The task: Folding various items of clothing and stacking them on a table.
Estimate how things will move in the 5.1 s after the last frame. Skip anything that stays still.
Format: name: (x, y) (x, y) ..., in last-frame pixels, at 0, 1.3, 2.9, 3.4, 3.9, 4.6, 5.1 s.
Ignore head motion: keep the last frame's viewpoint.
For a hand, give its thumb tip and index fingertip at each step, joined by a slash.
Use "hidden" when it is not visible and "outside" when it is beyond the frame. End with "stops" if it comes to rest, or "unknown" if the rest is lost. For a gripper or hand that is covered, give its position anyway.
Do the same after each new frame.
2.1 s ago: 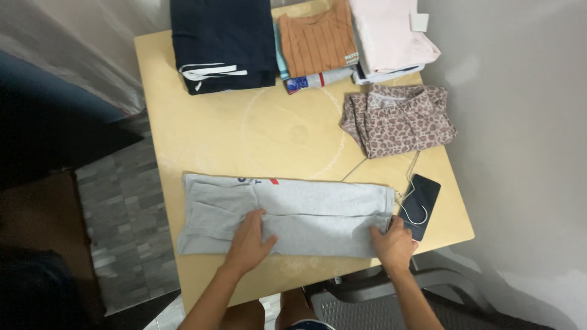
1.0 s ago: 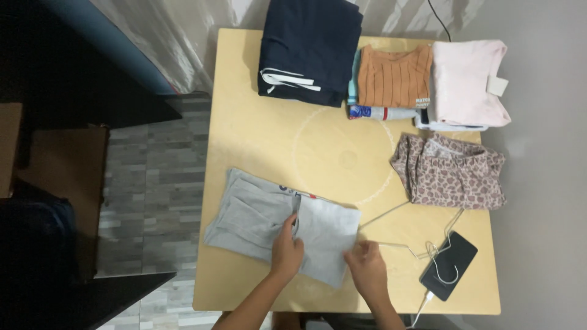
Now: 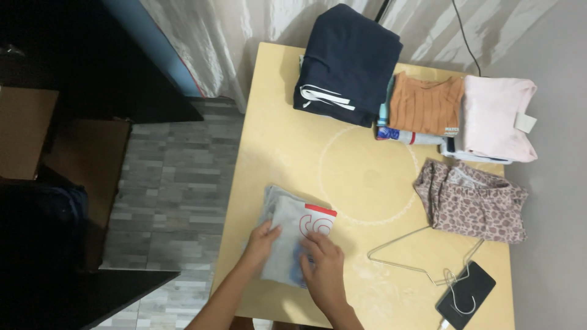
gray SPORT T-shirt: (293, 237) (316, 204) (426, 97) (437, 100) stops
left hand: (282, 229)/(286, 220) (290, 216)/(288, 211) unknown
right hand: (301, 256)/(299, 245) (298, 252)/(301, 238) (442, 109)/(464, 103) (413, 83)/(423, 73) (390, 189)/(397, 185) outside outside

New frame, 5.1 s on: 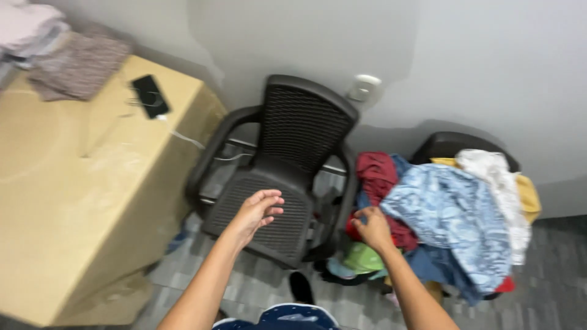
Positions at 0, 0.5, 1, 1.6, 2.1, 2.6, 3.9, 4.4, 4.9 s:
blue paisley pillowcase: (451, 220) (457, 211) (414, 196) (195, 222) outside outside outside outside outside
left hand: (277, 200)/(279, 195) (358, 216)/(354, 211) (404, 224)/(380, 203) (166, 197)/(169, 182) outside unknown
right hand: (356, 220)/(357, 216) (453, 229)/(457, 230) (381, 209)/(380, 199) (244, 262)/(240, 220) (74, 102)/(47, 86) outside outside outside (4, 21)/outside

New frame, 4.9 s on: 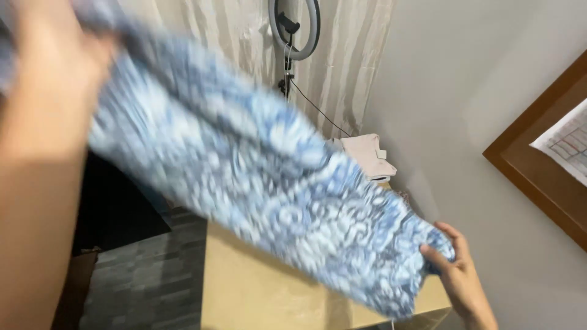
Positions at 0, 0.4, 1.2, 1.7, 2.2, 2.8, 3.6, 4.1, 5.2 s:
blue paisley pillowcase: (257, 179) (308, 195) (309, 247) (292, 247) (283, 254) (293, 251) (272, 249) (246, 249) (288, 234)
left hand: outside (190, 178)/(186, 168) (255, 249)/(250, 225) (334, 248)/(335, 250) (319, 264)/(313, 255) (331, 246)/(329, 245) (291, 249)/(287, 234) (234, 251)/(237, 252) (283, 238)/(282, 232)
right hand: (425, 247)/(436, 224) (453, 243)/(446, 229) (407, 270)/(416, 269) (358, 263)/(352, 240) (333, 261)/(338, 252) (340, 258)/(347, 248) (301, 257)/(312, 254) (237, 261)/(241, 244) (281, 272)/(272, 249)

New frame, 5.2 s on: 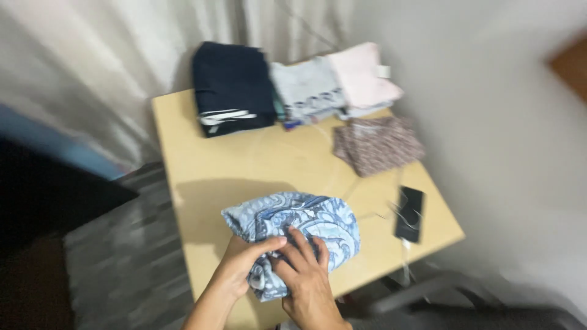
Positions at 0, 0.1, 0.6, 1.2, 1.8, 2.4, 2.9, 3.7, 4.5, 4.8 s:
blue paisley pillowcase: (293, 237) (320, 256) outside outside outside outside stops
left hand: (286, 241)/(282, 227) (309, 263)/(309, 249) outside outside outside outside outside outside outside outside
right hand: (293, 290)/(275, 266) (315, 325)/(303, 287) outside outside outside outside outside outside outside outside

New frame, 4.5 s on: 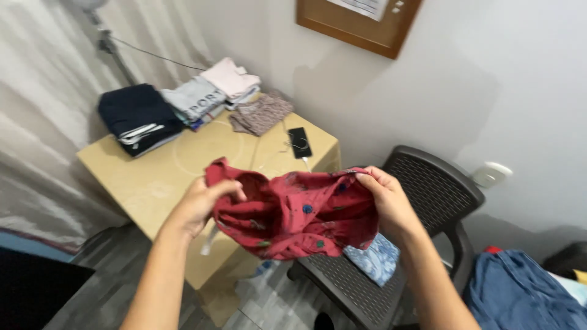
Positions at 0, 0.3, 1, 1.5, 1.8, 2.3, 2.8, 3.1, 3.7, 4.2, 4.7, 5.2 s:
red dragonfly-print shirt: (295, 213) (242, 213) (217, 182) (209, 212) (202, 192) (197, 153) (166, 135) (169, 137) (140, 94) (97, 25) (194, 156) (163, 98)
left hand: (241, 187)/(239, 180) (151, 153)/(148, 137) (200, 178)/(189, 166) (182, 207)/(157, 206) (227, 215)/(222, 214) (158, 138)/(159, 133) (74, 104)/(90, 103) (90, 98)/(93, 84) (90, 64)/(105, 75) outside (138, 152)/(143, 143) (88, 89)/(80, 89)
right hand: (352, 182)/(350, 180) (318, 183)/(323, 173) (225, 178)/(226, 159) (209, 160)/(203, 167) (195, 126)/(183, 130) (179, 119)/(181, 127) (185, 127)/(199, 126) (189, 106)/(189, 82) (169, 24)/(174, 17) outside (223, 97)/(203, 97) (203, 69)/(203, 60)

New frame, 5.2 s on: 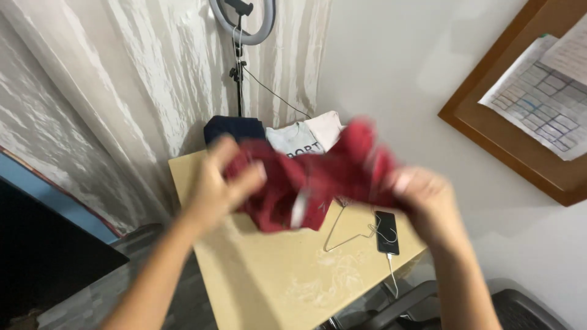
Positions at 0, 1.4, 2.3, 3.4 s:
red dragonfly-print shirt: (307, 182) (275, 221) (246, 226) (291, 179)
left hand: (259, 175)/(250, 172) (253, 205)/(248, 202) (141, 151)/(137, 153) (83, 35)/(60, 42)
right hand: (388, 191)/(388, 177) (263, 196)/(259, 189) (361, 199)/(359, 198) (539, 64)/(537, 78)

